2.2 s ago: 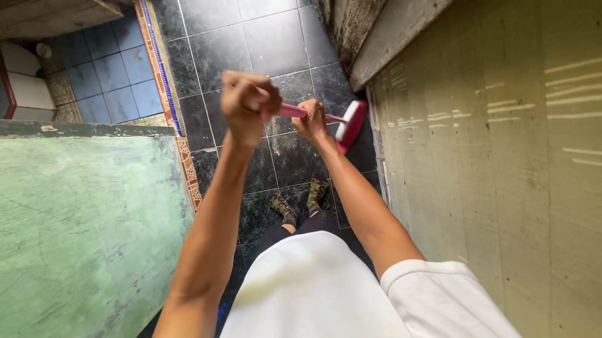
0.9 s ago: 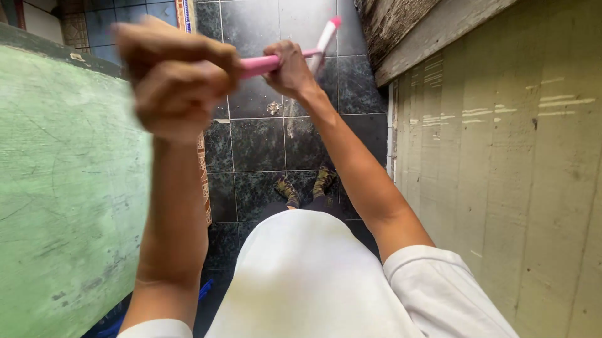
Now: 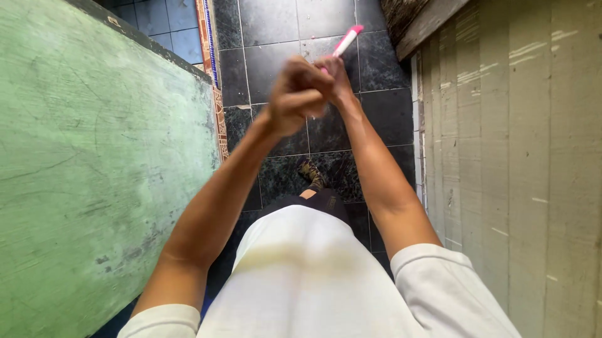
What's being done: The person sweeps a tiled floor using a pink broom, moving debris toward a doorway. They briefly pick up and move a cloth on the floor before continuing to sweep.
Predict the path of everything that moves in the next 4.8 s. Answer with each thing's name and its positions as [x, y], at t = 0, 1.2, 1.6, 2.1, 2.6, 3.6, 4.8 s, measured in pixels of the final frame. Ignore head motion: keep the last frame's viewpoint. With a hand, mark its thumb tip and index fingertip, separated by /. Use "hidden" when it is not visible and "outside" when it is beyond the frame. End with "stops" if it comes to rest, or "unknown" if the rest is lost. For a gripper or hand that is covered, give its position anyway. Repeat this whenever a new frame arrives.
pink broom: [337, 52] [317, 82] [315, 76] [320, 8] outside [351, 146] outside
left hand: [325, 105]/[311, 110] [286, 133]/[286, 134] outside outside outside [344, 120]/[344, 127] outside
right hand: [318, 70]/[322, 80] [295, 84]/[298, 92] [314, 90]/[319, 98] [296, 12]/[308, 11] outside [351, 91]/[361, 84] outside

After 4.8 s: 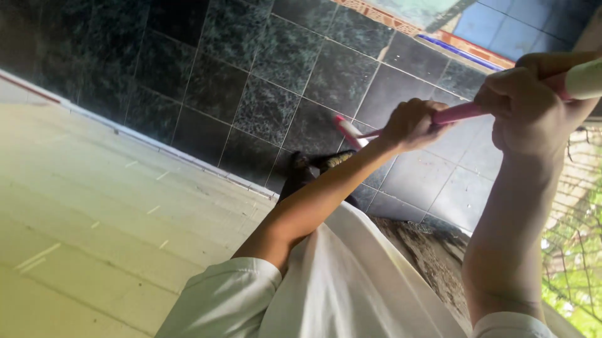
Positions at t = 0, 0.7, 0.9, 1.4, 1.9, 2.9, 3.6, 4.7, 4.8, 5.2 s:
pink broom: [442, 116] [294, 126] [344, 99] [441, 74] [305, 11] outside outside [488, 49] [518, 58] outside
left hand: [454, 118]/[438, 125] [337, 105]/[331, 108] [394, 94]/[390, 89] [508, 83]/[489, 91] outside/[358, 16] [440, 2]/[429, 5] [394, 14]/[383, 26] [491, 93]/[484, 95] [513, 103]/[506, 103] [563, 96]/[546, 93]
right hand: [496, 78]/[525, 102] [333, 106]/[340, 114] [406, 84]/[404, 91] [542, 58]/[544, 68] outside outside outside [569, 63]/[583, 88] outside outside

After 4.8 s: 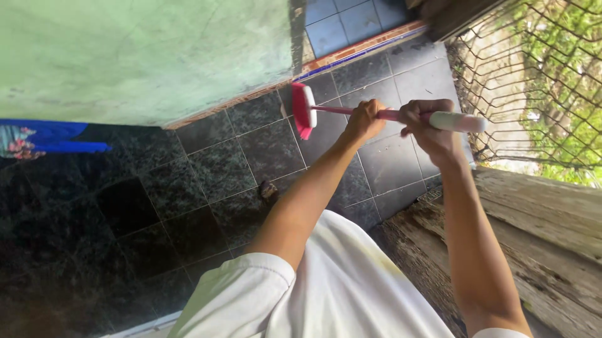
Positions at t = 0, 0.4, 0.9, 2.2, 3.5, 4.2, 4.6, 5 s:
pink broom: [350, 112] [400, 102] [356, 100] [529, 13] outside outside outside outside
left hand: [384, 117]/[380, 119] [401, 109]/[390, 114] [382, 105]/[372, 111] [546, 33]/[520, 52] outside [598, 41]/[586, 40] outside outside
right hand: [395, 116]/[416, 133] [500, 68]/[465, 111] [416, 86]/[437, 106] outside outside outside outside [593, 25]/outside

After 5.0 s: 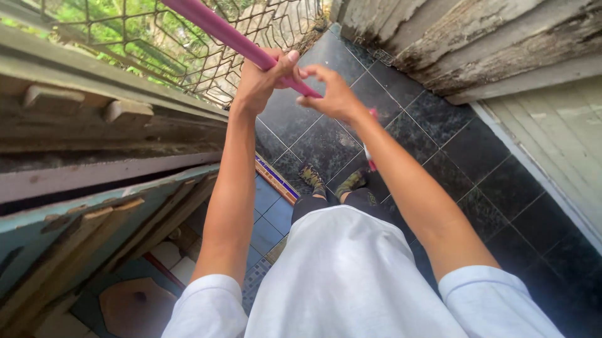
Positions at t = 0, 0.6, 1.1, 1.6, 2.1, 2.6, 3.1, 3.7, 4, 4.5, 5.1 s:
pink broom: [296, 84] [373, 160] [357, 151] [335, 136] [395, 175] [384, 80] [467, 170] [499, 92] [553, 68] [507, 119] [429, 45]
left hand: [295, 53]/[292, 74] [367, 114]/[358, 135] [380, 177]/[372, 177] [316, 129]/[310, 134] [410, 170]/[396, 175] [425, 34]/[402, 52] [501, 152]/[489, 156] [586, 93]/[579, 100] outside [562, 110]/[543, 114] [548, 15]/[528, 30]
right hand: [300, 100]/[307, 79] [365, 171]/[369, 174] [329, 152]/[336, 154] [317, 135]/[327, 144] [377, 169]/[382, 177] [358, 86]/[361, 96] [438, 171]/[439, 178] [435, 97]/[445, 103] [472, 80]/[487, 88] [466, 131]/[471, 132] [373, 69]/[379, 72]

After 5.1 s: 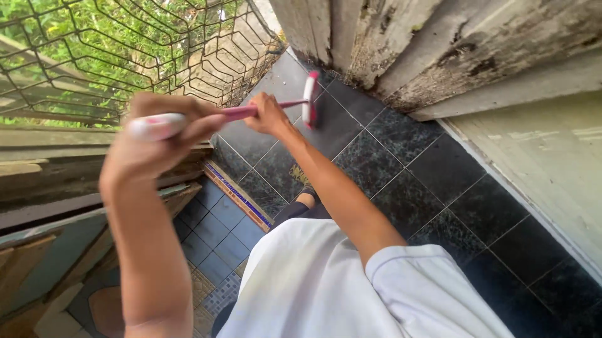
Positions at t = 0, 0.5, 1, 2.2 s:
pink broom: [246, 112] [284, 124] [215, 100] [215, 68]
left hand: [229, 124]/[224, 134] [242, 112]/[228, 134] [180, 104]/[166, 124] [167, 8]/[144, 60]
right hand: [251, 118]/[256, 120] [293, 133]/[298, 135] [239, 115]/[240, 109] [241, 107]/[245, 101]

